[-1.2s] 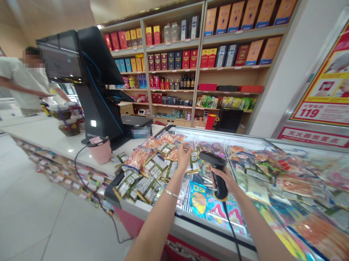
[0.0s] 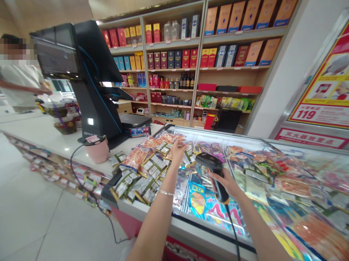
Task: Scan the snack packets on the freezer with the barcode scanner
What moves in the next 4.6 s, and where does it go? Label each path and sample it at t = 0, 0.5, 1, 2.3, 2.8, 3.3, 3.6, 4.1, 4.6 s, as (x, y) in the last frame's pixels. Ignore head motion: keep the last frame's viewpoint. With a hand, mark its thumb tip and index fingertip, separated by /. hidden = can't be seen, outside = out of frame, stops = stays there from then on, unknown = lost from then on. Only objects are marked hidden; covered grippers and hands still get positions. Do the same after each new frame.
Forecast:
black and yellow barcode scanner: (216, 175) (215, 175) (217, 175) (180, 166) (180, 167) (185, 170) (289, 208) outside (321, 224)
clear blue-edged packet of orange snacks: (318, 235) (318, 235) (318, 235) (318, 235) (318, 235) (318, 235) (318, 235) (336, 252) (313, 233)
left hand: (188, 146)/(185, 141) (194, 146)/(191, 145) (185, 145)/(183, 138) (150, 147)/(150, 141) (152, 157)/(152, 150) (152, 157)/(152, 151) (194, 154)/(191, 149) outside (327, 240)/(320, 213)
right hand: (209, 172)/(210, 175) (208, 171)/(210, 178) (208, 173)/(208, 176) (179, 160)/(176, 162) (180, 162)/(176, 164) (185, 165)/(182, 167) (288, 200)/(274, 195) outside unknown

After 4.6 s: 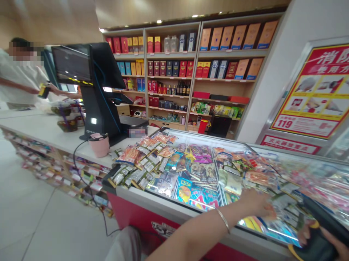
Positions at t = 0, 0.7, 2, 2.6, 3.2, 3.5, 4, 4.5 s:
black and yellow barcode scanner: (260, 195) (200, 160) (196, 168) (197, 167) (199, 165) (200, 166) (164, 168) (164, 170)
clear blue-edged packet of orange snacks: (266, 211) (173, 146) hidden hidden (176, 147) (171, 144) (137, 155) (138, 156)
left hand: (271, 212)/(271, 195) (172, 142)/(178, 141) unknown

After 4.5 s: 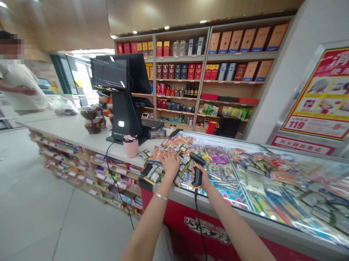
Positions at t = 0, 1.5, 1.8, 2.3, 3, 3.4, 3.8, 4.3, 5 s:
black and yellow barcode scanner: (197, 169) (322, 205) (321, 206) (308, 202) (229, 162) stops
small green and gold snack packet: hidden hidden hidden (246, 169) (204, 145) (206, 143) stops
left hand: (177, 156)/(173, 148) (258, 170)/(253, 162) (261, 172)/(254, 165) (249, 179)/(242, 169) (209, 150)/(199, 137) (210, 148)/(203, 136) (209, 148)/(203, 137) stops
right hand: (196, 165)/(194, 167) (319, 198)/(313, 199) (316, 198)/(310, 199) (302, 194)/(298, 195) (226, 158)/(223, 159) stops

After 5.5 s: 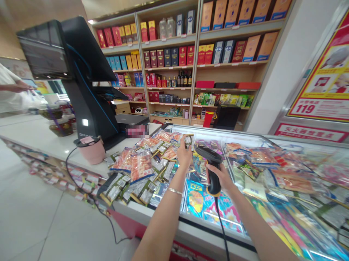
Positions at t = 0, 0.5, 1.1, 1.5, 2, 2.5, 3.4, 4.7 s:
black and yellow barcode scanner: (212, 170) (211, 170) (211, 170) (211, 170) (216, 169) (176, 173) (171, 181) (330, 217)
small green and gold snack packet: (188, 141) (189, 141) (188, 139) (188, 140) (187, 141) (135, 156) hidden hidden
left hand: (190, 146)/(185, 135) (187, 143)/(182, 135) (192, 149)/(183, 134) (192, 149)/(183, 134) (189, 152)/(179, 136) (141, 160)/(131, 149) (137, 177)/(135, 163) (242, 172)/(238, 158)
right hand: (207, 165)/(207, 169) (205, 165)/(204, 169) (205, 165)/(207, 171) (205, 166)/(206, 170) (210, 165)/(209, 166) (174, 169)/(174, 171) (169, 176)/(169, 178) (324, 208)/(314, 205)

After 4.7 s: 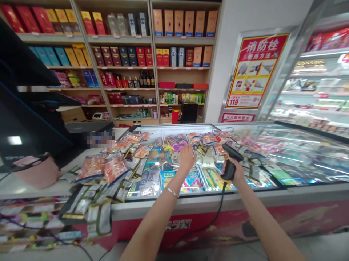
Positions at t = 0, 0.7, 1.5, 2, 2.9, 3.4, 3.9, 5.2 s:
black and yellow barcode scanner: (231, 162) (227, 164) (185, 148) (165, 156) (167, 155) (168, 154) (212, 144) (205, 142)
small green and gold snack packet: hidden (197, 147) (160, 136) (151, 137) (135, 138) hidden hidden hidden
left hand: (194, 152)/(192, 143) (202, 155)/(202, 150) (155, 138)/(153, 137) unknown
right hand: (228, 158)/(227, 159) (225, 160)/(224, 161) (182, 144)/(182, 146) (162, 152)/(162, 155) (165, 151)/(162, 153) (166, 150)/(164, 152) (211, 141)/(209, 142) (203, 139)/(201, 140)

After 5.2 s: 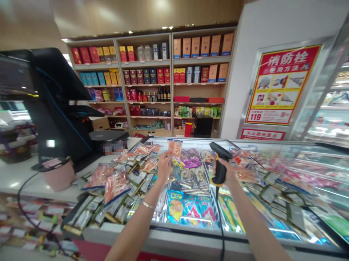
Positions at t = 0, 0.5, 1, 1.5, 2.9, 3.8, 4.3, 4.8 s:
black and yellow barcode scanner: (221, 164) (193, 167) (193, 169) (163, 168) (159, 181) (231, 189) (278, 194) (267, 187)
small clear packet of orange snacks: (174, 149) (172, 150) (172, 151) (126, 156) hidden hidden hidden hidden
clear blue-edged packet of orange snacks: (245, 175) (245, 175) (245, 175) (245, 175) (245, 175) (245, 175) (244, 175) (221, 166)
left hand: (171, 159)/(176, 157) (169, 160)/(175, 159) (169, 161)/(174, 159) (134, 166)/(135, 153) (126, 188)/(128, 180) (217, 171)/(217, 162) (239, 176)/(228, 171) (213, 170)/(210, 167)
right hand: (218, 160)/(216, 160) (190, 164)/(190, 166) (190, 164)/(190, 166) (161, 165)/(159, 165) (158, 176)/(156, 177) unknown

